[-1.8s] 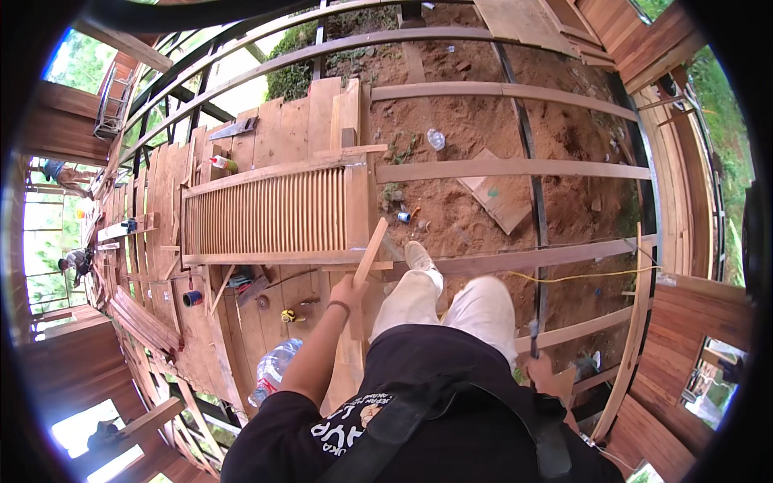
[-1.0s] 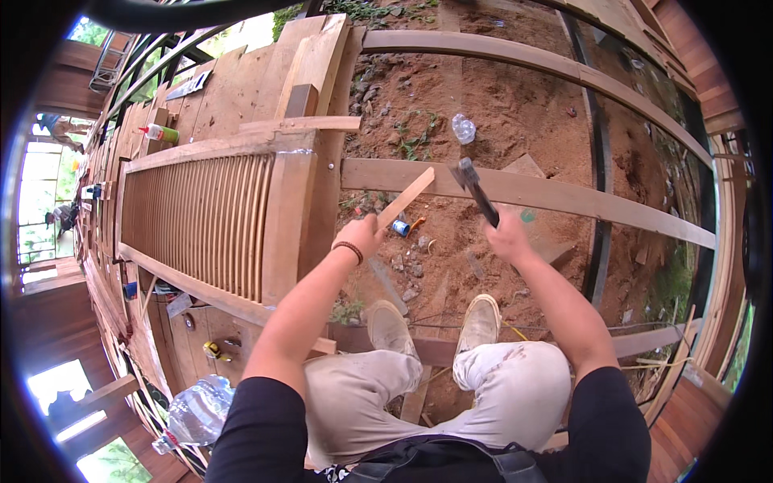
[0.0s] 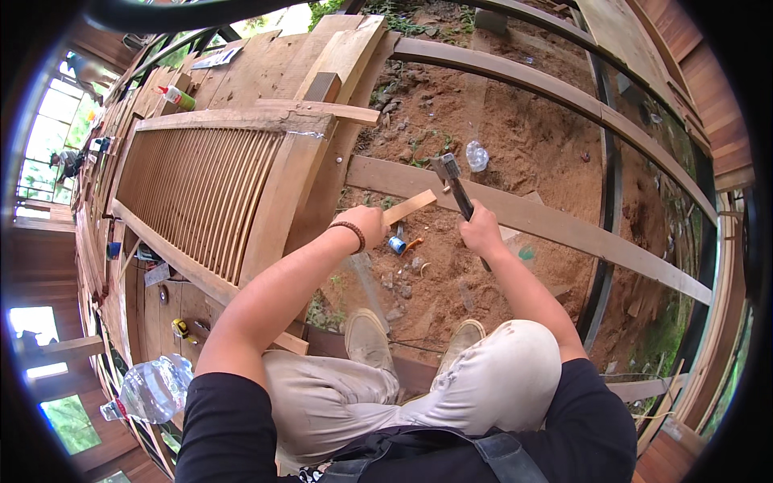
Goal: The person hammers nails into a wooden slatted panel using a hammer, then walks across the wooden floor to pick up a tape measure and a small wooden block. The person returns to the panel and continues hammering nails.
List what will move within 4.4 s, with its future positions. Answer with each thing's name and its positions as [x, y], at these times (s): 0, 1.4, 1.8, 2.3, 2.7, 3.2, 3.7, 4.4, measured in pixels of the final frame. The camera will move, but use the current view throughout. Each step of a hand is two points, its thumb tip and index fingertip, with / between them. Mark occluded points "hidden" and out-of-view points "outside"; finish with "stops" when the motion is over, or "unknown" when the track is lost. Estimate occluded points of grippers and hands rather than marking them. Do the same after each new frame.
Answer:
black-handled hatchet: [459, 193] [443, 183] [455, 198] [443, 185] [448, 195] [486, 201] [498, 162] [505, 194]
thin wooden strip: [396, 213] [396, 217] [394, 214] [394, 212] [394, 215] [354, 173] [393, 159] [416, 123]
left hand: [385, 228]/[373, 226] [391, 232]/[376, 232] [387, 228]/[376, 228] [388, 226]/[376, 226] [389, 228]/[376, 226] [366, 199]/[364, 201] [375, 140]/[386, 150] [380, 110]/[398, 112]
right hand: [462, 216]/[468, 211] [451, 209]/[455, 203] [458, 223]/[463, 219] [451, 213]/[453, 208] [457, 222]/[458, 215] [484, 220]/[486, 226] [476, 180]/[486, 183] [472, 197]/[482, 195]

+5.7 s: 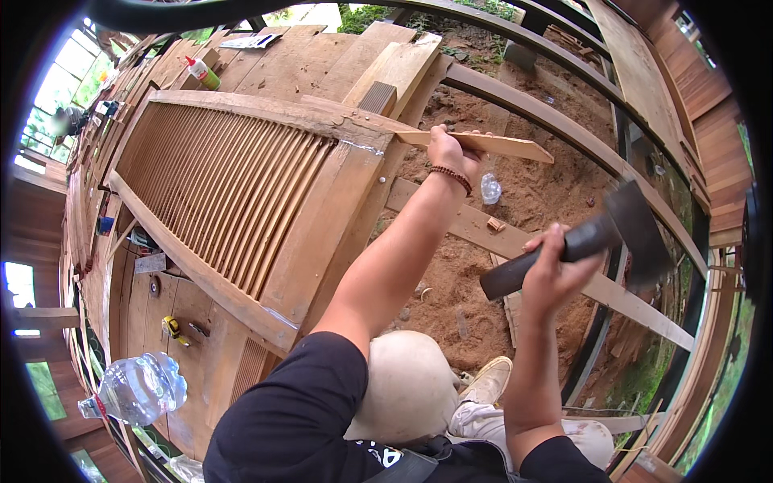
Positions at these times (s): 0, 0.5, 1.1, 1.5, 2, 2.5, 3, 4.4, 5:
black-handled hatchet: [586, 242] [573, 206] [558, 204] [558, 213] [552, 225] [561, 221] [536, 215] [539, 227] [510, 217]
thin wooden strip: [476, 142] [473, 130] [471, 133] [472, 138] [470, 135] [468, 135] [466, 148] [456, 152] [456, 152]
left hand: [438, 125]/[456, 128] [437, 117]/[453, 117] [436, 119]/[450, 121] [440, 121]/[452, 125] [445, 119]/[460, 122] [454, 121]/[463, 123] [455, 133]/[459, 140] [211, 255]/[195, 240] [235, 268]/[217, 257]
right hand: [544, 227]/[570, 216] [548, 212]/[563, 206] [559, 209]/[575, 203] [535, 219]/[551, 215] [542, 212]/[552, 217] [549, 204]/[558, 209] [518, 215]/[528, 216] [528, 210]/[529, 214] [492, 240]/[493, 237]

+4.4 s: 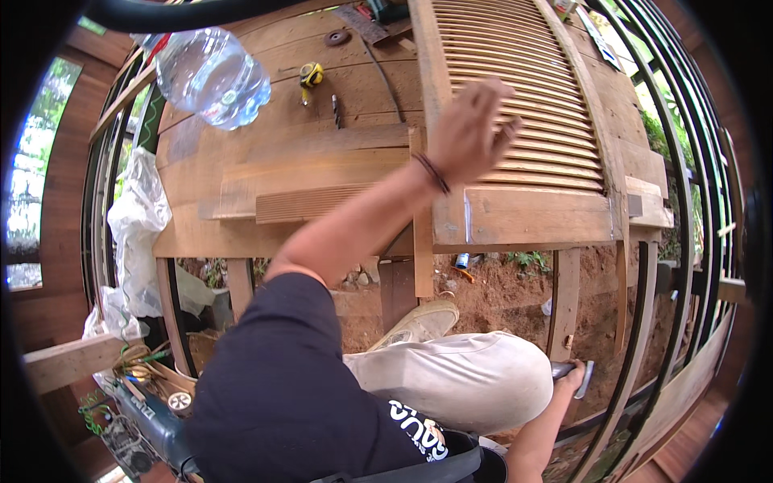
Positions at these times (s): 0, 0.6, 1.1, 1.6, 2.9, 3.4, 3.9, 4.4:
black-handled hatchet: [568, 373] [570, 349] [550, 326] [530, 286] [465, 197] [470, 202] [477, 191] [500, 198]
left hand: [524, 140]/[517, 108] [470, 145]/[466, 117] [426, 209]/[430, 211] [438, 227]/[436, 226] [449, 233]/[447, 233] stops
right hand: [576, 359]/[574, 361] [548, 344]/[548, 342] [537, 323]/[550, 322] [515, 301]/[532, 289] [482, 223]/[487, 209] [485, 228]/[491, 215] [484, 224]/[494, 202] [479, 219]/[493, 200]

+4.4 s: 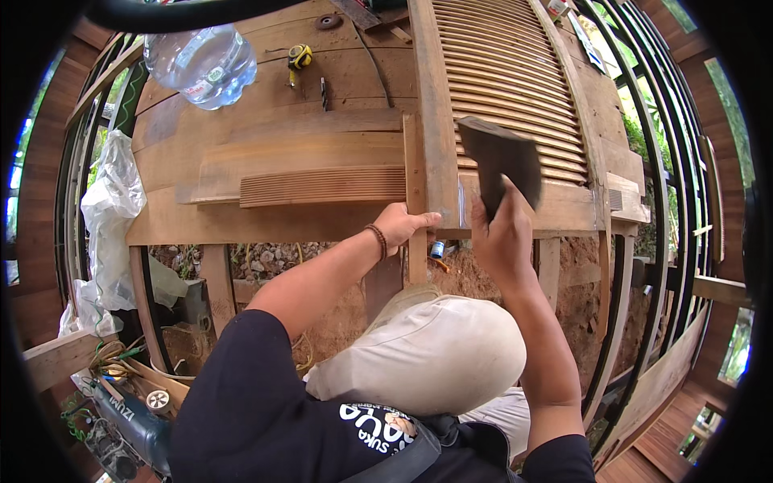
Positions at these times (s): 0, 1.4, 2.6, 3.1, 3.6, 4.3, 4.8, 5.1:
black-handled hatchet: [494, 184] [524, 328] [567, 360] [563, 336] [572, 364] [568, 357] [567, 358] [573, 378]
left hand: [438, 217]/[434, 219] [428, 150]/[417, 150] [546, 223]/[572, 190] [545, 221]/[572, 189] [545, 222]/[572, 190] [545, 223]/[569, 189] [595, 194]/[595, 174] [608, 180]/[590, 167]
right hand: [473, 203]/[486, 186] [524, 316]/[518, 321] [572, 353]/[568, 357] [563, 334]/[561, 336] [577, 354]/[574, 357] [569, 347]/[567, 352] [568, 346]/[567, 352] [577, 360]/[574, 367]

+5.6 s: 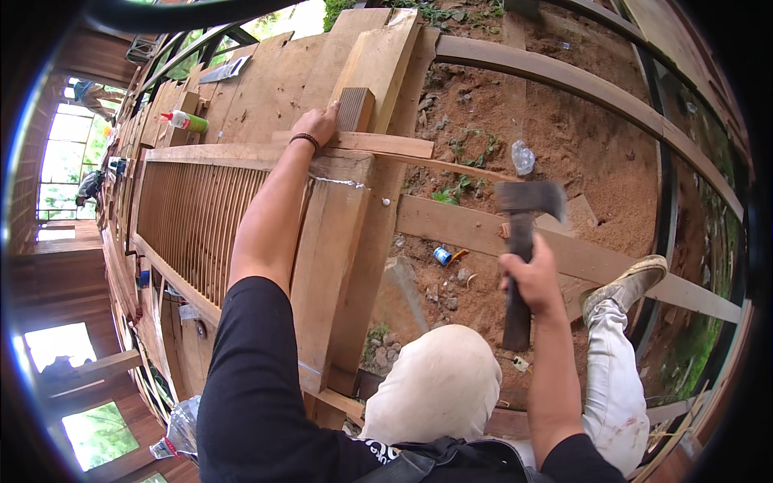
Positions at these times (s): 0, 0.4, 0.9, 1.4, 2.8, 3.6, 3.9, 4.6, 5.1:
black-handled hatchet: [522, 244] [533, 241] [535, 241] [562, 252] [593, 197] [516, 101] [433, 65] [392, 73] [374, 71]
left hand: [336, 102]/[326, 119] [336, 100]/[327, 118] [335, 100]/[324, 118] [337, 100]/[326, 119] [329, 98]/[326, 103] [352, 271]/[308, 234] [352, 274]/[306, 238] [352, 268]/[309, 237] [342, 246]/[309, 232]
right hand: [519, 247]/[527, 241] [521, 240]/[528, 233] [522, 241]/[530, 239] [548, 231]/[554, 234] [580, 215]/[589, 204] [508, 108]/[513, 92] [431, 74]/[430, 60] [396, 83]/[374, 66] [372, 97]/[351, 87]

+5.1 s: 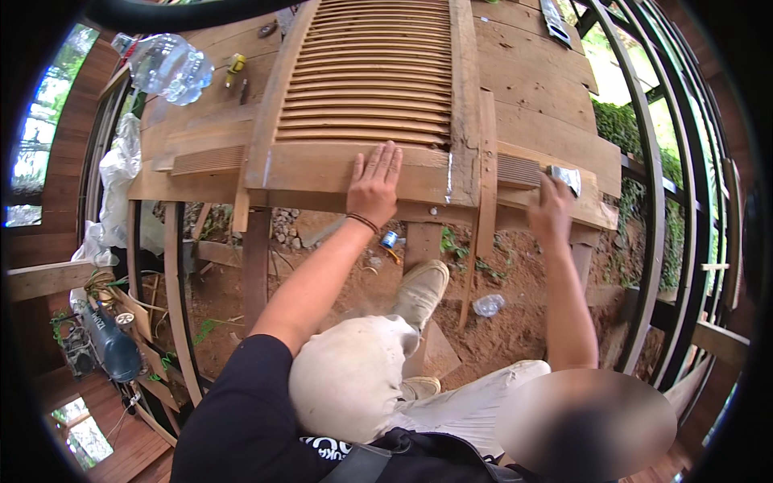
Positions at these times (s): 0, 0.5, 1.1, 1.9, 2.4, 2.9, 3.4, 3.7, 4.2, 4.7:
thin wooden strip: [470, 272] [470, 272] [470, 272] [470, 272] [469, 286] [474, 288] [532, 212] [524, 112] [513, 105] [516, 106]
right hand: [532, 195]/[541, 174] [460, 177]/[452, 153] [465, 206]/[452, 185] [482, 256]/[491, 246] [461, 260]/[450, 270] [462, 273]/[460, 267] [516, 211]/[508, 176] [509, 98]/[511, 102] [505, 87]/[504, 93] [509, 90]/[508, 98]

